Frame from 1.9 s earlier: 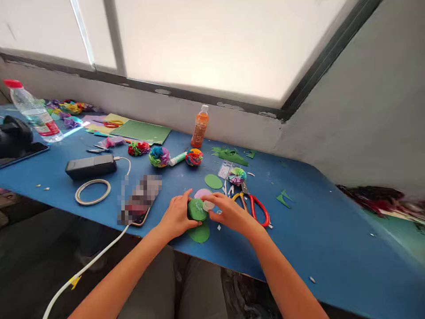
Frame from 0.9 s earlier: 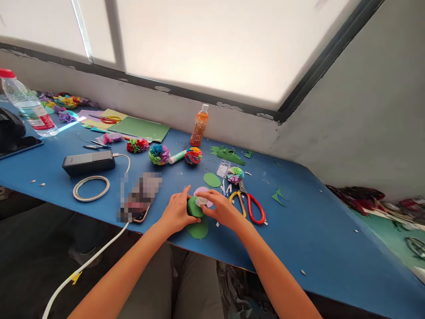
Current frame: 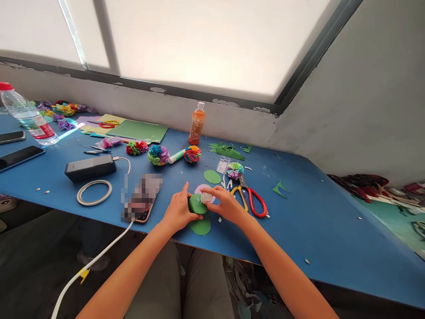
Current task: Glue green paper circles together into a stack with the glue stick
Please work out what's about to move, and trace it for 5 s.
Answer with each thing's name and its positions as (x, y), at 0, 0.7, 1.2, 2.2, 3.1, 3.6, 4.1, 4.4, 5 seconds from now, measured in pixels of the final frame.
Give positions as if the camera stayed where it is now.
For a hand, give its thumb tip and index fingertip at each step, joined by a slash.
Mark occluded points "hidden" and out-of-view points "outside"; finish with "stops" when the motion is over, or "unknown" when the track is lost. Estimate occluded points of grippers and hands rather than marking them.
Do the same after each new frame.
green paper circle stack: (197, 205) (197, 204) (197, 204) (195, 205) (199, 202) (199, 202) (200, 202) (201, 197) (202, 198)
pink-cased smartphone: (143, 198) (143, 198) (143, 198) (143, 198) (152, 172) (155, 176) stops
left hand: (200, 217)/(189, 182) (200, 217)/(191, 183) (200, 216)/(191, 183) (201, 218)/(192, 183) (174, 176)/(163, 160) (198, 187)/(201, 181) (195, 212)/(207, 185) (197, 207)/(203, 191) (198, 209)/(207, 192)
right hand: (204, 203)/(196, 192) (206, 203)/(193, 193) (206, 202)/(192, 192) (206, 207)/(193, 191) (207, 201)/(201, 188) (208, 203)/(200, 191) (211, 201)/(206, 186) (213, 197)/(208, 189) (216, 204)/(208, 190)

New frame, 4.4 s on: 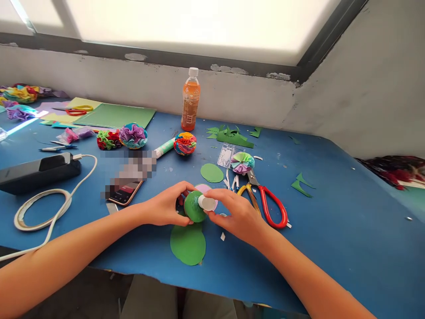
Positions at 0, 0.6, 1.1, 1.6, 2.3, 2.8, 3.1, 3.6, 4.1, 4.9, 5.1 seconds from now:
green and white glue stick tube: (165, 148) (165, 148) (165, 148) (165, 148) (165, 148) (165, 148) (165, 148) (165, 148) (172, 142) (223, 177) (214, 192)
white glue stick core: (207, 203) (208, 212) (209, 205) (207, 212) (203, 220) (205, 214) (206, 202) (202, 209) stops
left hand: (190, 221)/(198, 196) (191, 224)/(202, 198) (191, 223)/(201, 199) (187, 222)/(202, 199) (188, 221)/(203, 200) (188, 221)/(204, 199) (190, 222)/(204, 199) (191, 225)/(197, 197) (174, 144)/(170, 138) (190, 147)/(186, 154) (180, 157)/(180, 169)
right hand: (211, 207)/(203, 197) (216, 218)/(203, 198) (215, 210)/(207, 203) (211, 214)/(203, 210) (208, 226)/(197, 222) (209, 218)/(196, 207) (212, 209)/(201, 196) (206, 214)/(193, 199) (221, 198)/(207, 180) (201, 186)/(204, 177) (197, 181)/(206, 190)

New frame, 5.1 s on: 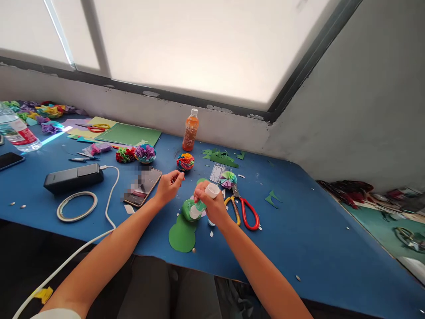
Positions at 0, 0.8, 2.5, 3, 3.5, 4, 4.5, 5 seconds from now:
green paper circle: hidden hidden hidden hidden hidden (177, 232) (189, 196) (192, 208)
right hand: (196, 189)/(201, 196) (188, 200)/(196, 204) (188, 191)/(196, 195) (186, 194)/(196, 196) (188, 198)/(198, 198) (192, 200)/(201, 201) (194, 203)/(200, 202) (195, 204)/(203, 203)

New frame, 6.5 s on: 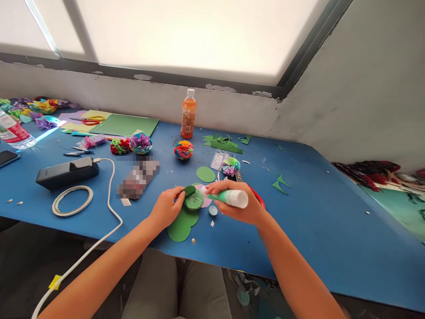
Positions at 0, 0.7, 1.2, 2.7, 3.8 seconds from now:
green and white glue stick tube: (228, 197) (215, 190) (216, 191) (245, 176) (275, 164)
green paper circle: (189, 191) (195, 197) (195, 196) (196, 199) hidden
left hand: (184, 193)/(189, 195) (188, 197)/(194, 192) (191, 206)/(203, 197) (210, 233)/(204, 194) (220, 209)/(212, 181)
right hand: (213, 204)/(210, 198) (206, 195)/(209, 191) (205, 196)/(209, 190) (234, 175)/(241, 171) (271, 165)/(273, 163)

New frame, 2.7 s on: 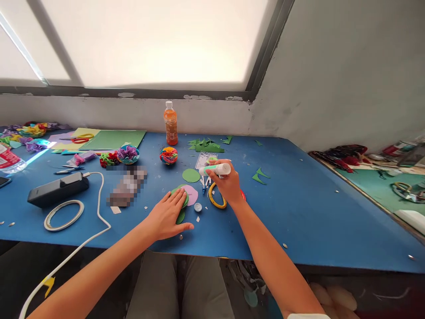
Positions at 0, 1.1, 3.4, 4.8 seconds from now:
green and white glue stick tube: (216, 169) (244, 157) (242, 165) (242, 165)
small pale blue cap: (198, 207) (198, 207) (198, 207) (192, 187)
left hand: (194, 225)/(188, 191) (203, 203)/(195, 179) outside/(187, 269) (192, 190)/(194, 182)
right hand: (207, 170)/(215, 166) (242, 158)/(244, 156) (213, 197)/(215, 200) (206, 181)/(203, 184)

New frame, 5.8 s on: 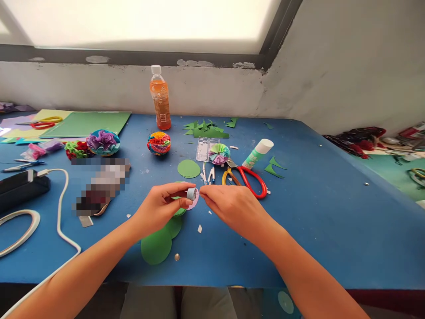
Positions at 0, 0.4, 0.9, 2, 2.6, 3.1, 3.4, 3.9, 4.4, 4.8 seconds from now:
small pale blue cap: (191, 193) (191, 194) (191, 196) (168, 168) (172, 181) (173, 182) (174, 189) (176, 189) (178, 192) (178, 196)
thin white stick: (199, 192) (199, 193) (199, 194) (187, 197) (177, 199) (179, 199) (183, 192) (184, 190) (183, 192) (183, 195)
left hand: (193, 199)/(197, 187) (193, 200)/(197, 186) (196, 198)/(201, 196) (171, 171)/(173, 170) (176, 180)/(174, 182) (176, 183)/(174, 183) (175, 193)/(177, 186) (174, 193)/(182, 186) (180, 190)/(185, 196) (181, 189)/(175, 203)
right hand: (206, 194)/(203, 196) (211, 195)/(207, 201) (212, 193)/(207, 200) (193, 195)/(190, 196) (182, 199)/(185, 203) (190, 198)/(188, 207) (187, 192)/(188, 194) (189, 189)/(188, 191) (192, 194)/(192, 198) (195, 198)/(191, 206)

